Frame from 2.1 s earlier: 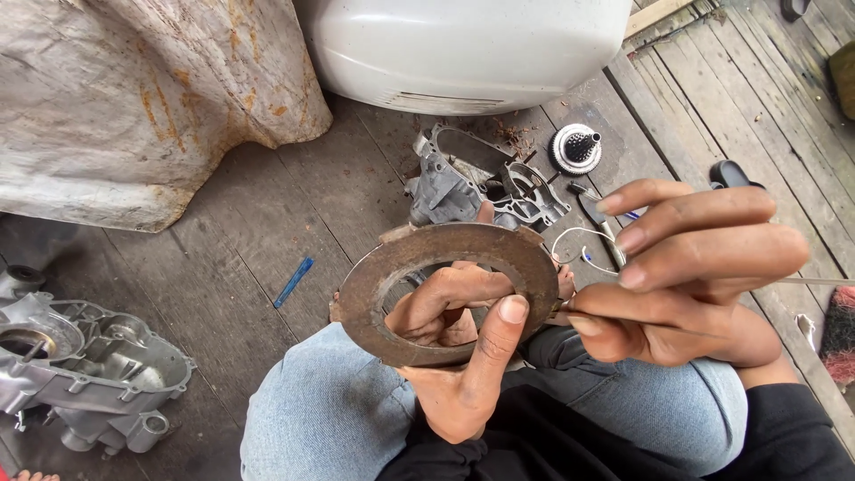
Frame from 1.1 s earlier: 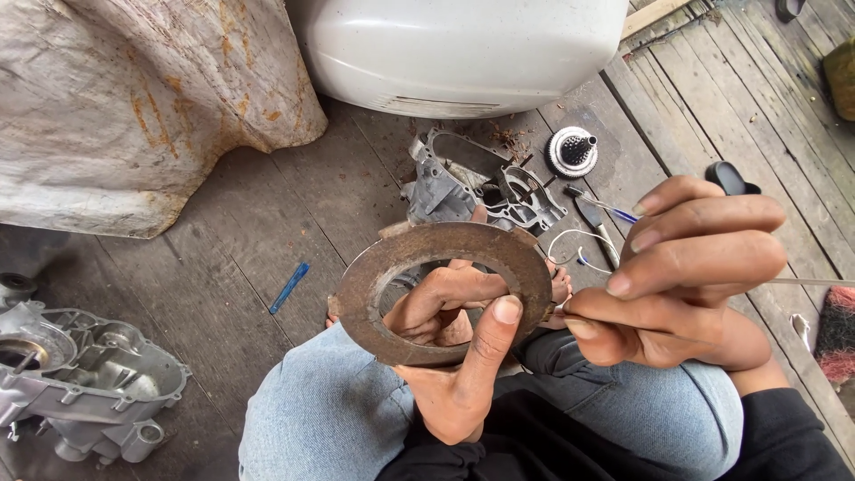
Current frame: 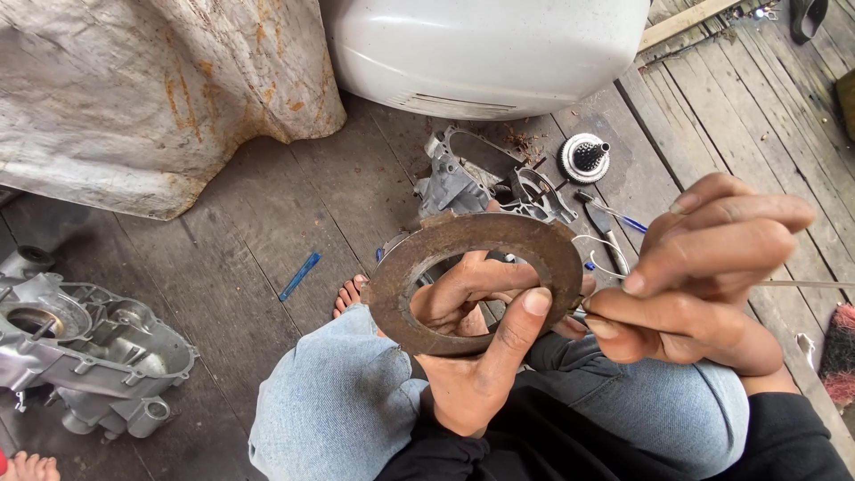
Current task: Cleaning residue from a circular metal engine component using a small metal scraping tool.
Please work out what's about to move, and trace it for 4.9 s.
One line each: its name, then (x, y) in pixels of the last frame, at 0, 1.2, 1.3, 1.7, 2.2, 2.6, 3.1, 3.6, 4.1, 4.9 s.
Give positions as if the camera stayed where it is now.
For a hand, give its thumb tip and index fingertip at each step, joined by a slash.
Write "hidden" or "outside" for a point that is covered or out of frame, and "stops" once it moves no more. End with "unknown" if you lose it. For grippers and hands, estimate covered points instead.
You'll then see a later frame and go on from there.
rusty metal clutch plate ring: (474, 285) (480, 279) (483, 280) (487, 278) (491, 279) (499, 276) (514, 270) (523, 259) (531, 255) (516, 258)
thin metal scraping blade: (648, 329) (655, 329) (676, 318) (682, 319) (682, 317) (685, 318) (700, 315) (725, 310) (715, 322) (695, 326)
left hand: (540, 307)/(531, 291) (551, 301)/(537, 292) (553, 306)/(541, 293) (555, 302)/(539, 292) (564, 301)/(547, 291) (569, 298)/(552, 291) (588, 290)/(569, 281) (592, 285)/(573, 273) (594, 285)/(581, 277) (581, 293)/(568, 284)
right hand: (589, 323)/(599, 301) (595, 311)/(607, 302) (608, 309)/(623, 293) (613, 307)/(629, 291) (617, 309)/(623, 295) (618, 304)/(631, 292) (633, 302)/(647, 290) (662, 296)/(657, 282) (647, 297)/(649, 297) (631, 313)/(640, 300)

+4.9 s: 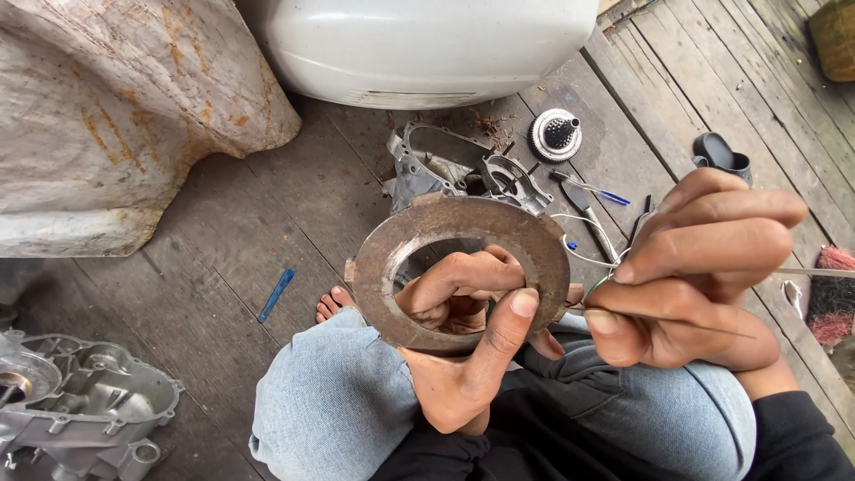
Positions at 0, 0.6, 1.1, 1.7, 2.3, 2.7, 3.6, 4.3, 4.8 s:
thin metal scraping blade: (660, 321) (621, 341) (636, 333) (622, 335) (644, 325) (654, 329) (653, 324) (632, 330) (623, 340)
right hand: (593, 313)/(603, 295) (569, 339)/(565, 318) (576, 325)/(584, 308) (571, 342)/(570, 312) (579, 321)/(585, 301) (591, 322)/(601, 305) (591, 307)/(604, 297) (578, 316)/(577, 305) (571, 317)/(568, 315)

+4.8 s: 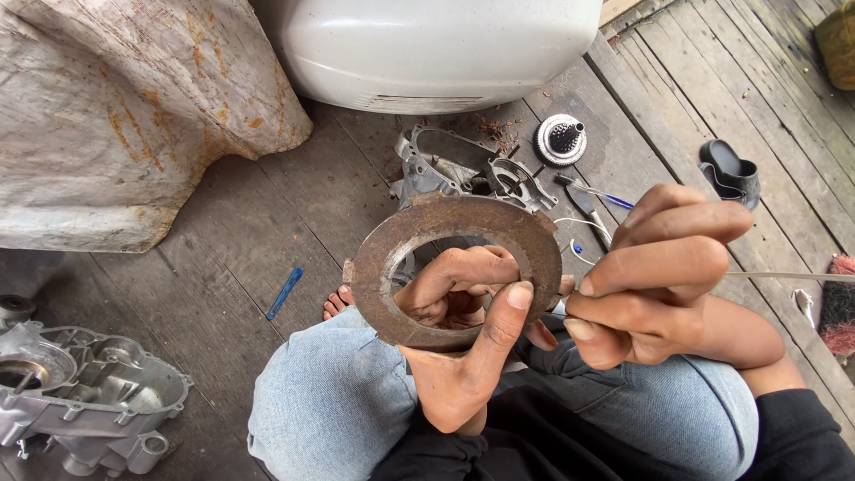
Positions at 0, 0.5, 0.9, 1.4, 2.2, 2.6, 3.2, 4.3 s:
rusty metal clutch plate ring: (456, 274) (459, 274) (453, 275) (458, 278) (456, 279) (456, 276) (464, 278) (461, 293)
thin metal scraping blade: (621, 329) (627, 328) (629, 320) (647, 315) (631, 313) (636, 311) (657, 311) (652, 316)
left hand: (523, 298)/(511, 283) (525, 300)/(516, 281) (523, 298)/(511, 283) (528, 299)/(513, 284) (531, 299)/(512, 291) (531, 299)/(515, 287) (540, 304)/(522, 296) (539, 306)/(522, 297)
right hand: (570, 306)/(568, 305) (581, 325)/(576, 305) (570, 307)/(569, 306) (577, 308)/(582, 299) (562, 326)/(557, 294) (568, 325)/(561, 292) (588, 307)/(594, 302) (578, 315)/(580, 300)

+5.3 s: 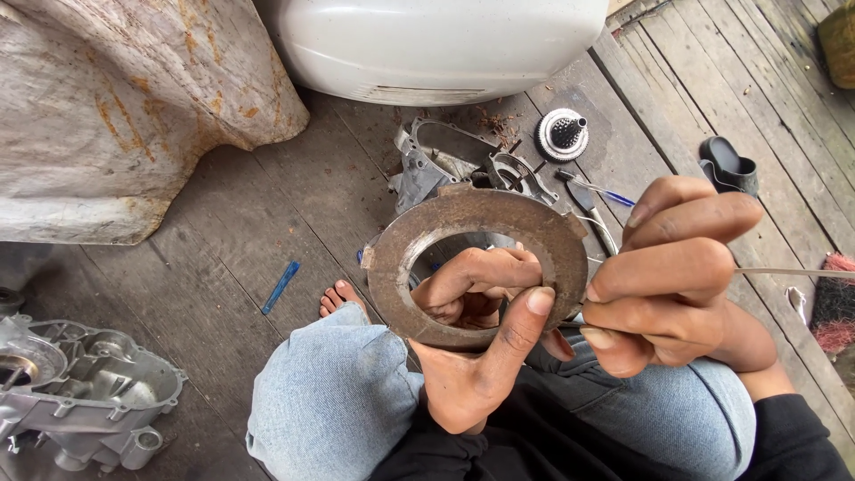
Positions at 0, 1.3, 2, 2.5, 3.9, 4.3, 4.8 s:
rusty metal clutch plate ring: (477, 270) (471, 336) (486, 372) (494, 377) (477, 335) (479, 331) (458, 308)
thin metal scraping blade: (641, 334) (704, 345) (701, 342) (691, 339) (676, 320) stops
left hand: (544, 307)/(530, 290) (551, 353)/(533, 336) (559, 334)/(556, 316) (558, 330)/(567, 315) (556, 316)/(547, 314) (564, 319)/(550, 308) (538, 313)/(530, 300)
right hand: (588, 333)/(583, 320) (663, 365)/(630, 339) (620, 336)/(621, 334) (598, 319)/(611, 326) (595, 306)/(618, 316) (593, 289)/(619, 308) (603, 327)/(608, 319)

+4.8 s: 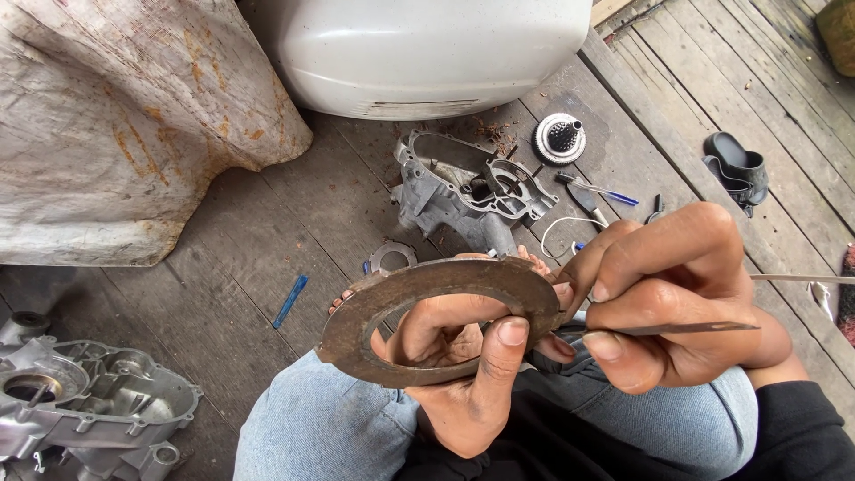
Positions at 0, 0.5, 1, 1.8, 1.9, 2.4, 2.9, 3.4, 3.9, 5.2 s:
rusty metal clutch plate ring: (440, 323) (446, 326) (449, 304) (440, 322) (442, 319) (453, 321) (462, 287) (461, 273) (495, 260) (557, 270)
thin metal scraping blade: (661, 329) (654, 326) (672, 327) (642, 374) (642, 374) (669, 390) (693, 375) (636, 258) (681, 269) (725, 256)
left hand: (518, 326)/(510, 314) (526, 328)/(499, 308) (514, 325)/(509, 300) (516, 320)/(500, 309) (511, 323)/(500, 312) (527, 334)/(509, 317) (444, 321)/(522, 272) (403, 371)/(512, 243) (482, 304)/(531, 222) (616, 324)/(593, 233)
right hand: (588, 338)/(596, 329) (581, 308)/(597, 323) (599, 331)/(614, 328) (592, 333)/(621, 336) (594, 330)/(616, 333) (599, 341)/(696, 321) (619, 337)/(617, 334) (593, 282)/(570, 288) (623, 290)/(607, 287) (663, 273)/(643, 264)

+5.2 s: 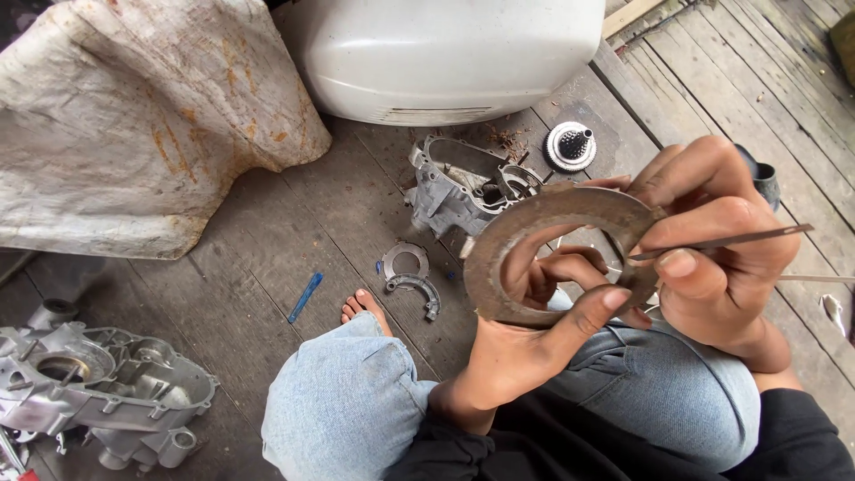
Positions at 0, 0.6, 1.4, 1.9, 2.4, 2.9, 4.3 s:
rusty metal clutch plate ring: (562, 257) (508, 253) (471, 287) (469, 270) (466, 269) (455, 274) (439, 279)
thin metal scraping blade: (721, 242) (766, 230) (650, 287) (659, 292) (597, 292) (583, 290) (577, 297)
left hand: (618, 307)/(597, 221) (575, 299)/(534, 223) (535, 320)/(469, 243) (543, 292)/(504, 250) (538, 294)/(511, 276) (530, 296)/(508, 282) (515, 294)/(495, 279)
right hand: (663, 258)/(645, 252) (745, 221)/(726, 217) (618, 301)/(640, 272) (593, 306)/(613, 287) (587, 299)/(611, 290) (584, 312)/(599, 293) (558, 302)/(574, 288)

